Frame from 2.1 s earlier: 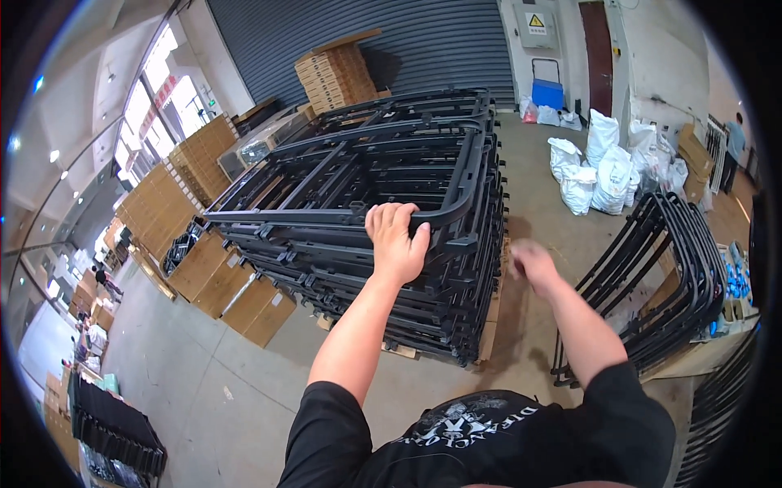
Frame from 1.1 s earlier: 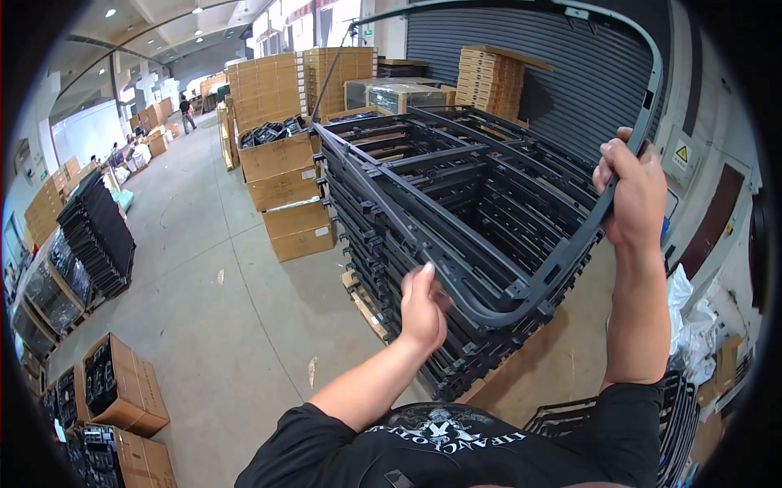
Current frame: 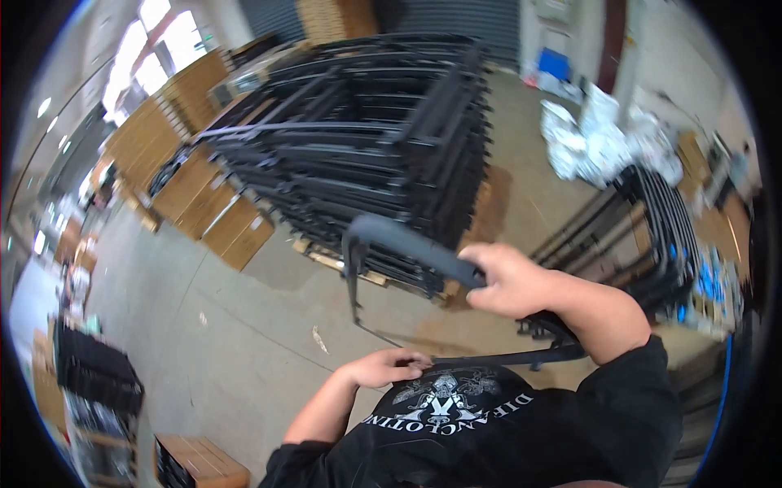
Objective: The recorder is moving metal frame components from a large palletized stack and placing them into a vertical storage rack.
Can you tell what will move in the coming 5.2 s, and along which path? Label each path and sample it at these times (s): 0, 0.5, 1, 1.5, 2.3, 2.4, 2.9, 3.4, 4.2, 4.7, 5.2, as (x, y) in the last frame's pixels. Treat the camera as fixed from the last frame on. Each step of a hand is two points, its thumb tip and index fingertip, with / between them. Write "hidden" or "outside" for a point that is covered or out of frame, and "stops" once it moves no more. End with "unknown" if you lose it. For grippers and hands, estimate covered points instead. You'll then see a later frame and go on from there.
black metal U-shaped frame: (452, 299) (565, 364) (603, 312) (590, 269) (598, 247) stops
black metal U-shaped frame: (385, 55) (385, 55) (385, 55) (385, 55) (385, 55) (385, 55) (385, 55) (385, 55) (375, 46) (388, 29) (485, 47)
left hand: (419, 372)/(430, 363) (456, 353)/(458, 359) (474, 312)/(473, 316) (478, 246)/(478, 250) (476, 300)/(474, 304) (489, 257)/(484, 255) (410, 134)/(393, 116) (405, 130)/(395, 127) (403, 124)/(396, 126) (411, 122)/(397, 120) (419, 125)/(401, 124)
right hand: (477, 295)/(465, 274) (606, 349)/(604, 335) (648, 258)/(649, 253) (622, 207)/(626, 209) (601, 243)/(601, 241) (589, 236)/(589, 234) (521, 205)/(518, 202) (483, 57)/(481, 61) (446, 24)/(448, 24) outside (632, 40)/(625, 37)

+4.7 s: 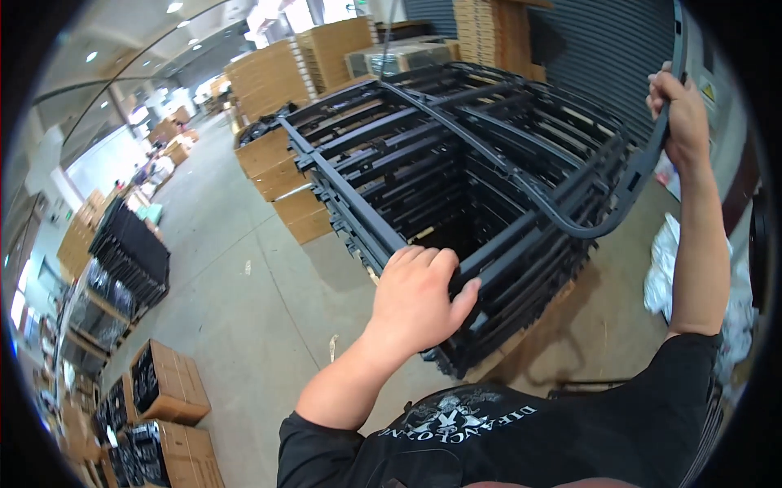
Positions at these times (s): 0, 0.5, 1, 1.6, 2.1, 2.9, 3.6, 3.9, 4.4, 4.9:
black metal U-shaped frame: (525, 85) (647, 223) (662, 430) hidden (624, 442) (637, 421) (650, 432) (629, 432) (615, 415) (615, 415)
left hand: (471, 283)/(451, 273) (476, 298)/(454, 281) (568, 338)/(593, 343) (638, 447)/(630, 455) (563, 418)/(560, 436) (502, 418)/(492, 419) (640, 443)/(635, 448) (648, 438)/(642, 445) outside/(560, 486) (441, 316)/(431, 294)

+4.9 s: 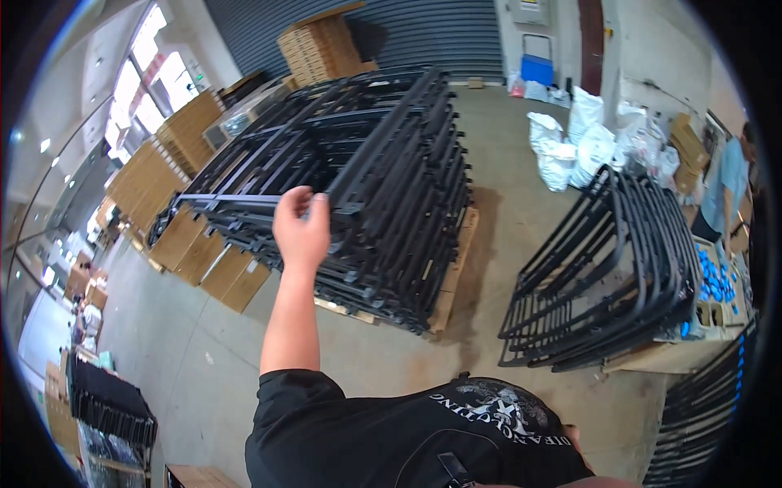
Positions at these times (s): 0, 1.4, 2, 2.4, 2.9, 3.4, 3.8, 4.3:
black metal U-shaped frame: (287, 159) (298, 109) (303, 87) (372, 89) (630, 227) (615, 206) (531, 348) (515, 346)
left hand: (320, 197)/(310, 194) (235, 101)/(246, 110) (255, 227)/(282, 222) (271, 305)/(288, 309) (452, 294)/(459, 305) (536, 374)/(526, 377) (514, 313)/(534, 319) (552, 281)/(557, 299)
right hand: (563, 425)/(563, 426) (424, 121)/(413, 136) (445, 116)/(447, 136) unknown

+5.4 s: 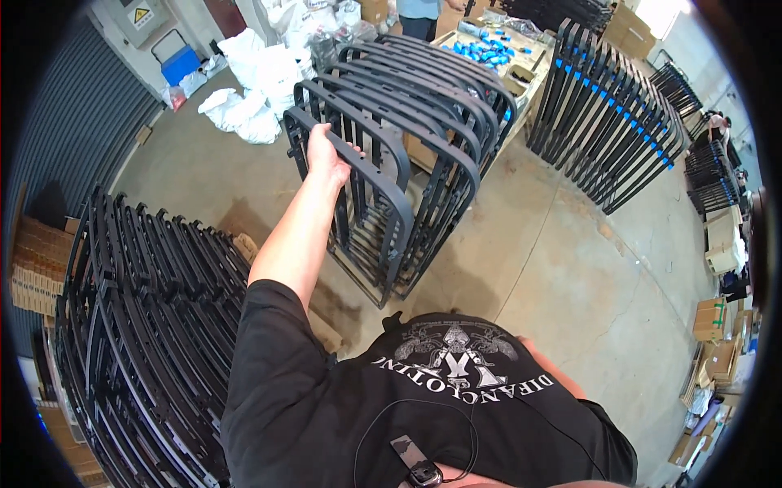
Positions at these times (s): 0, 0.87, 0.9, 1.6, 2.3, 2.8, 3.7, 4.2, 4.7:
black metal U-shaped frame: hidden outside outside (114, 473) hidden hidden hidden hidden hidden
left hand: (328, 125)/(341, 136) (335, 327)/(317, 322) (317, 343)/(294, 336) unknown
right hand: (505, 344)/(506, 343) (511, 301)/(511, 301) (508, 298)/(507, 299) (440, 329)/(441, 332) (456, 369)/(453, 365) (467, 341)/(466, 342) (326, 484)/(317, 469) outside (667, 423)/(650, 434)

